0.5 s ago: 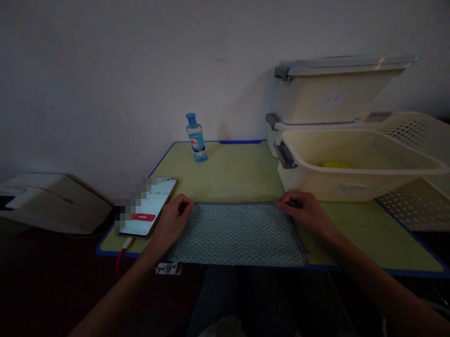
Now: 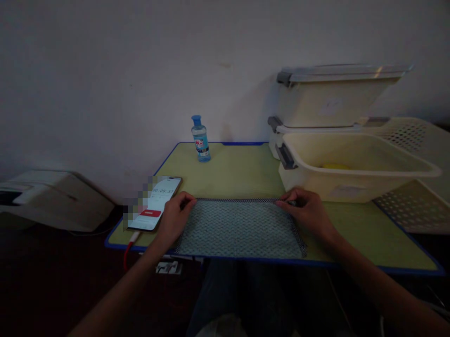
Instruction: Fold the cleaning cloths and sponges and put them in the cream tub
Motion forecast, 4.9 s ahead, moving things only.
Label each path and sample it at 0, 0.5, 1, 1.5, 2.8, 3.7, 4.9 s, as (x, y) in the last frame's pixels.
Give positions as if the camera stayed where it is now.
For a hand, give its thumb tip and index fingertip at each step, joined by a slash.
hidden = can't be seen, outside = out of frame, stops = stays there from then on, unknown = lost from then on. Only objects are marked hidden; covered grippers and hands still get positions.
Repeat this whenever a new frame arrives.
blue-grey textured cleaning cloth: (238, 228) (242, 201) (242, 230) (244, 228) (244, 228) (239, 214) (254, 216)
left hand: (195, 199)/(195, 201) (182, 177)/(175, 169) (198, 198)/(198, 192) (229, 217)/(237, 206) (208, 231)/(205, 205) (196, 185)/(190, 167) (262, 239)/(271, 240)
right hand: (276, 202)/(288, 206) (304, 187)/(303, 190) (283, 206)/(284, 203) (267, 222)/(246, 205) (254, 226)/(256, 201) (269, 232)/(260, 230) (278, 222)/(283, 211)

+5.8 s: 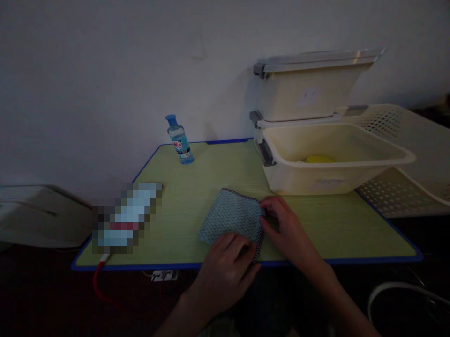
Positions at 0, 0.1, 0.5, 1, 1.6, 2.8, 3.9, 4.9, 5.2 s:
blue-grey textured cleaning cloth: (233, 220) (233, 220) (233, 219) (231, 220) (235, 224) (232, 230) (230, 236) (213, 212) (213, 212)
left hand: (256, 258)/(258, 249) (255, 258)/(258, 249) (254, 257)/(258, 249) (259, 252)/(257, 248) (250, 224)/(244, 201) (239, 230)/(234, 205) (201, 257)/(223, 244) (243, 225)/(242, 222) (240, 222)/(240, 225)
right hand: (265, 217)/(261, 210) (267, 217)/(260, 210) (266, 216)/(259, 211) (260, 216)/(248, 208) (260, 216)/(248, 207) (253, 267)/(241, 242) (259, 250)/(247, 245) (263, 224)/(243, 221) (265, 222)/(248, 218)

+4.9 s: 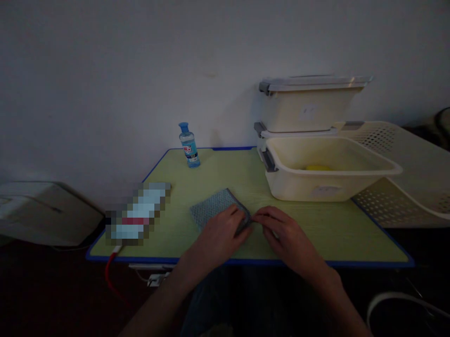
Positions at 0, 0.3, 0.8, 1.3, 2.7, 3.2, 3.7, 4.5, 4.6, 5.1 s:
blue-grey textured cleaning cloth: (218, 213) (218, 213) (216, 213) (216, 213) (215, 218) (216, 219) (210, 214) (211, 215) (220, 221) (220, 223)
left hand: (246, 225)/(244, 223) (243, 223)/(242, 226) (233, 215)/(233, 219) (232, 215)/(231, 220) (219, 207)/(218, 211) (214, 205)/(212, 210) (233, 220)/(238, 206) (230, 220)/(232, 203) (221, 221)/(225, 203) (217, 226)/(214, 206)
right hand: (264, 225)/(246, 221) (265, 224)/(250, 220) (261, 223)/(258, 221) (255, 212)/(258, 207) (240, 218)/(235, 226) (238, 226)/(227, 221) (248, 215)/(241, 213) (250, 220)/(236, 217) (251, 218)/(236, 215) (229, 255)/(225, 224)

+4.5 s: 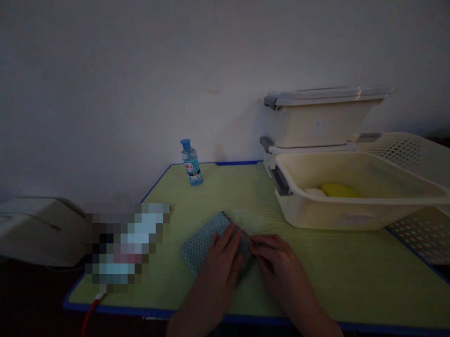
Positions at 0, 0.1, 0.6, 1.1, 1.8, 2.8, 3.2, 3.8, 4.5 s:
blue-grey textured cleaning cloth: (214, 246) (225, 256) (225, 258) (235, 282) (245, 268) (245, 263) stops
left hand: (236, 254)/(239, 231) (226, 256)/(230, 231) (221, 262)/(218, 235) (217, 310)/(226, 268) (215, 261)/(216, 275) (214, 258)/(222, 234) (214, 262)/(234, 244) (219, 259)/(235, 242) (252, 267)/(252, 241)
right hand: (261, 254)/(244, 249) (262, 252)/(244, 247) (236, 308)/(231, 261) (262, 316)/(247, 282) (275, 271)/(277, 288) (274, 253)/(262, 239) (276, 262)/(254, 243) (277, 262)/(256, 245) (264, 275)/(248, 244)

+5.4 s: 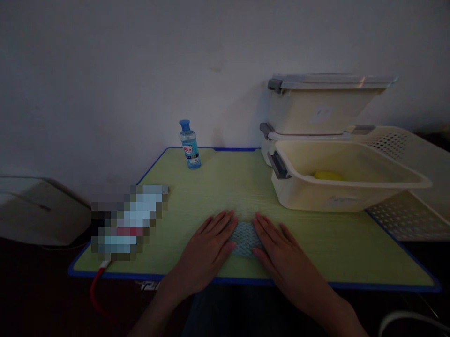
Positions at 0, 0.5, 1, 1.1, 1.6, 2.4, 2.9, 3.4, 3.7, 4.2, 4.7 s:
blue-grey textured cleaning cloth: (244, 239) (248, 243) (254, 251) (276, 260) (426, 249) (310, 193) (257, 221) (258, 223) (259, 224) (258, 229) (262, 227)
open cream tub with grey latch: (341, 176) (341, 176) (341, 176) (341, 176) (344, 170) (322, 227) (316, 226) (313, 225) (314, 227) (313, 223) (315, 220)
left hand: (236, 246)/(239, 220) (233, 245)/(238, 220) (231, 242)/(230, 207) (240, 226)/(243, 197) (318, 191)/(302, 190) (267, 256)/(238, 253) (261, 239)/(240, 252) (271, 246)/(245, 253) (267, 251)/(242, 256) (251, 234)/(243, 253) (278, 260)/(244, 253)
right hand: (254, 248)/(249, 222) (247, 237)/(238, 219) (254, 249)/(235, 219) (270, 254)/(251, 234) (395, 236)/(357, 213) (315, 194)/(293, 177) (266, 225)/(251, 208) (265, 225)/(262, 226) (255, 242)/(248, 211) (253, 256)/(245, 215) (259, 252)/(253, 208)

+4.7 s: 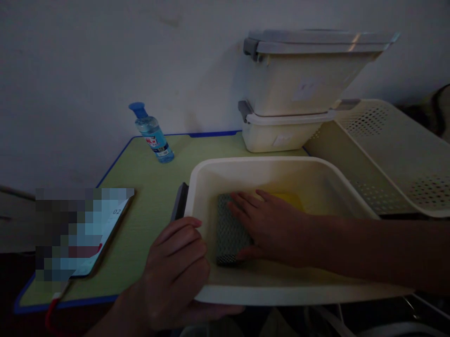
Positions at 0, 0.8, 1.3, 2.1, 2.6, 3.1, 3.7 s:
blue dish soap bottle: (153, 135) (153, 135) (153, 135) (162, 139) outside (289, 190) (260, 212)
right hand: (234, 256)/(229, 205) (255, 255)/(231, 217) (310, 228)/(270, 229) (329, 221)/(282, 228) (347, 166)/(328, 109) (385, 204)/(367, 141) (308, 205)/(309, 214)

